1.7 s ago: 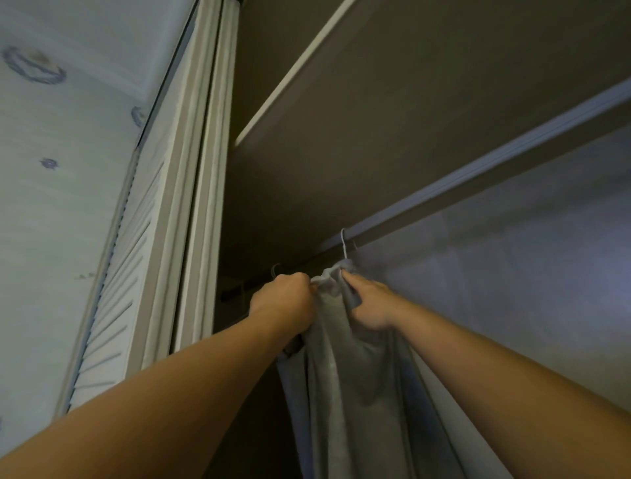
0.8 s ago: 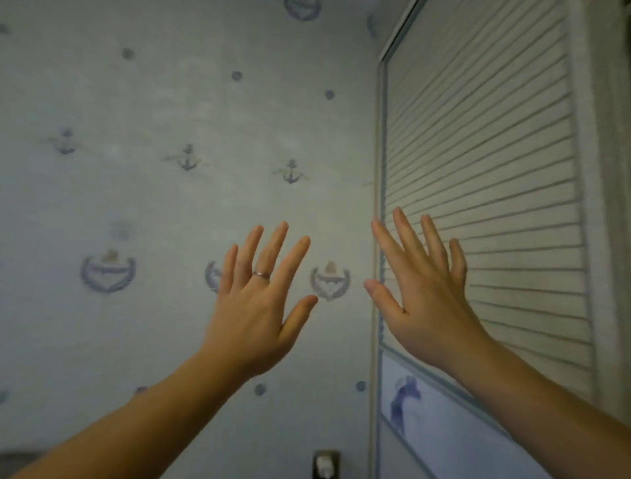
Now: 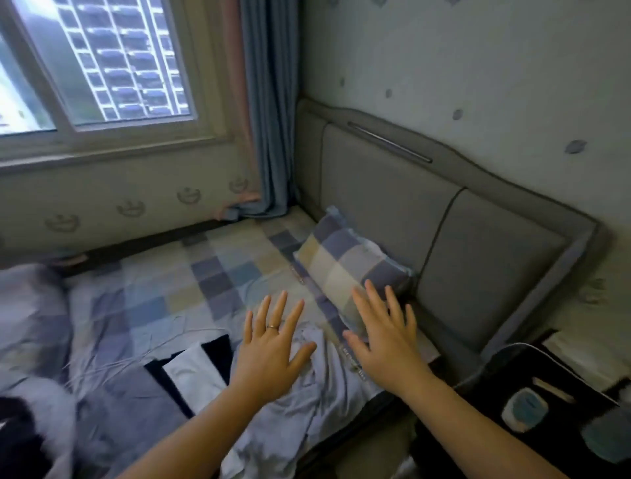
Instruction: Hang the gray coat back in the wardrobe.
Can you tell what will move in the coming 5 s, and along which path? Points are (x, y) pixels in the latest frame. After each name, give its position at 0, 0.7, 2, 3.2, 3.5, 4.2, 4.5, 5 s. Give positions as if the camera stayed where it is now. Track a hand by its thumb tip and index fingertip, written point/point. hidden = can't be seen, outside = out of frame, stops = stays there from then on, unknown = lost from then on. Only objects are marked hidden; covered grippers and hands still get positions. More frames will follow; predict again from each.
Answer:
light gray elastic-waist sweat shorts on a hanger: (301, 400) (301, 400) (286, 364) (237, 284) (297, 350) hidden hidden hidden
left hand: (314, 339)/(299, 297) (252, 325)/(240, 320) (250, 314)/(244, 323) (208, 209)/(215, 210) (280, 229)/(291, 228) unknown
right hand: (344, 326)/(354, 283) (293, 313)/(296, 294) (297, 312)/(299, 302) (294, 228)/(291, 226) (375, 301)/(367, 318) unknown

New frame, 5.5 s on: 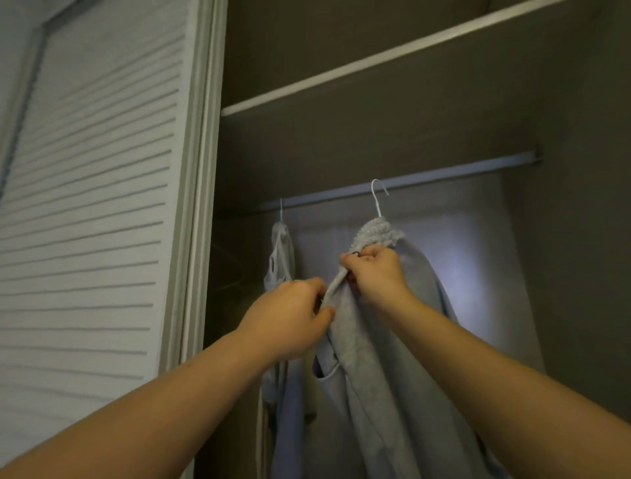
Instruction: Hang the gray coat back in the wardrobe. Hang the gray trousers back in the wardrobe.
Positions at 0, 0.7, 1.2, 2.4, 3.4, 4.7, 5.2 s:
light gray elastic-waist sweat shorts on a hanger: (394, 365) (333, 294) (313, 299) (293, 332) stops
left hand: (337, 308)/(327, 305) (312, 226)/(304, 230) (308, 241)/(296, 241) (250, 270)/(252, 236) unknown
right hand: (341, 259)/(357, 269) (314, 208)/(315, 210) (321, 212)/(334, 207) (271, 226)/(279, 211) unknown

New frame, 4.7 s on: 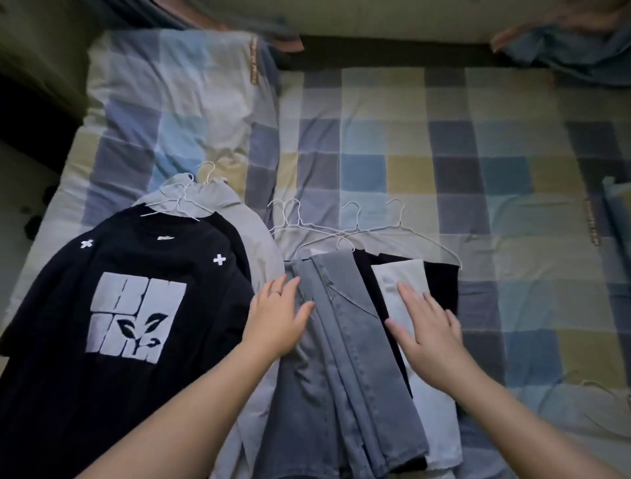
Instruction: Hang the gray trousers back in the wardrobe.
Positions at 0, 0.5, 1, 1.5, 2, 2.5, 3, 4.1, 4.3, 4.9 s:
gray denim trousers on a hanger: (340, 360) (340, 360) (337, 326) (365, 317) outside hidden outside hidden hidden hidden
left hand: (310, 299)/(296, 274) (278, 240)/(273, 228) (284, 221)/(291, 214) (368, 143)/(372, 141) unknown
right hand: (390, 315)/(399, 279) (321, 245)/(326, 227) (353, 233)/(349, 234) (491, 157)/(482, 165) unknown

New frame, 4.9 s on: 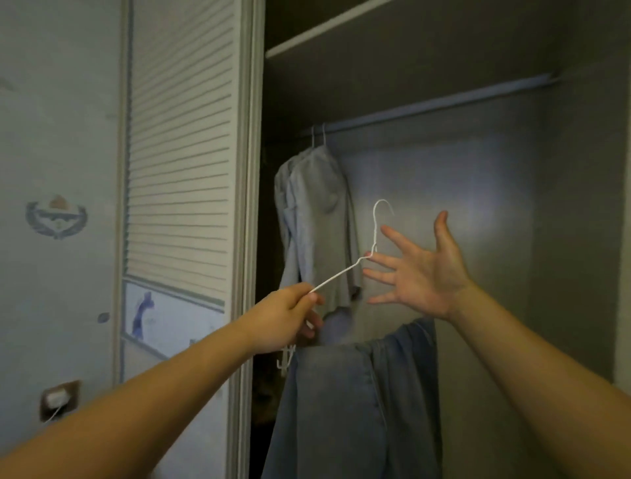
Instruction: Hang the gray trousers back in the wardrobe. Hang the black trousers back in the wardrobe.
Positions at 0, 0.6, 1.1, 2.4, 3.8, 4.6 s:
gray denim trousers on a hanger: (360, 410) (352, 247) (349, 209) (321, 216) hidden hidden
left hand: (315, 292)/(325, 304) (325, 172)/(328, 178) (326, 149)/(327, 143) (305, 181)/(310, 156) unknown
right hand: (441, 210)/(379, 228) (402, 109)/(366, 132) (387, 92)/(359, 112) (319, 170)/(320, 152) unknown

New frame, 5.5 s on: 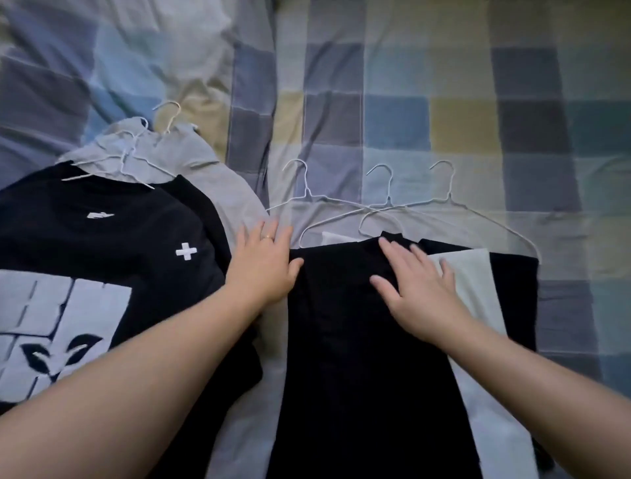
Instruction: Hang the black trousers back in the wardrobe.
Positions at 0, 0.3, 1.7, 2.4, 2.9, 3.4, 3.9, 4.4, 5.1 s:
left hand: (299, 257)/(287, 223) (289, 223)/(283, 200) unknown
right hand: (375, 272)/(383, 235) (358, 224)/(366, 202) unknown

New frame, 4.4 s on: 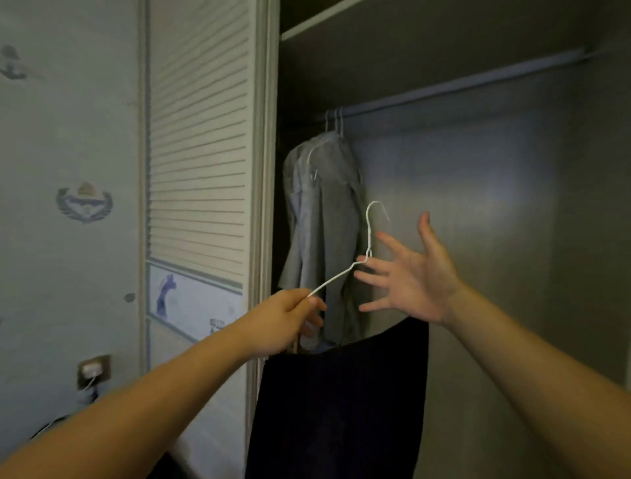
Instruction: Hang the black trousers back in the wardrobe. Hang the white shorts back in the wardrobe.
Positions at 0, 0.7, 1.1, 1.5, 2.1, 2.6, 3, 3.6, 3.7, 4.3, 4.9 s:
black trousers on a hanger: (340, 415) (359, 247) (372, 201) (375, 191) (369, 199) (344, 203) (335, 212) (336, 208) (336, 208) hidden hidden
left hand: (313, 295)/(324, 310) (334, 176)/(340, 186) (349, 127)/(348, 138) (357, 133)/(359, 132) (352, 147)/(365, 129) (331, 155)/(341, 134) (316, 171)/(325, 143) (259, 154)/(257, 120) (221, 157)/(215, 120) unknown
right hand: (422, 211)/(373, 232) (397, 119)/(377, 138) (406, 75)/(386, 92) (407, 80)/(392, 97) (374, 147)/(385, 123) (343, 159)/(353, 132) (336, 160)/(346, 136) (299, 134)/(305, 109) (262, 143)/(266, 112) unknown

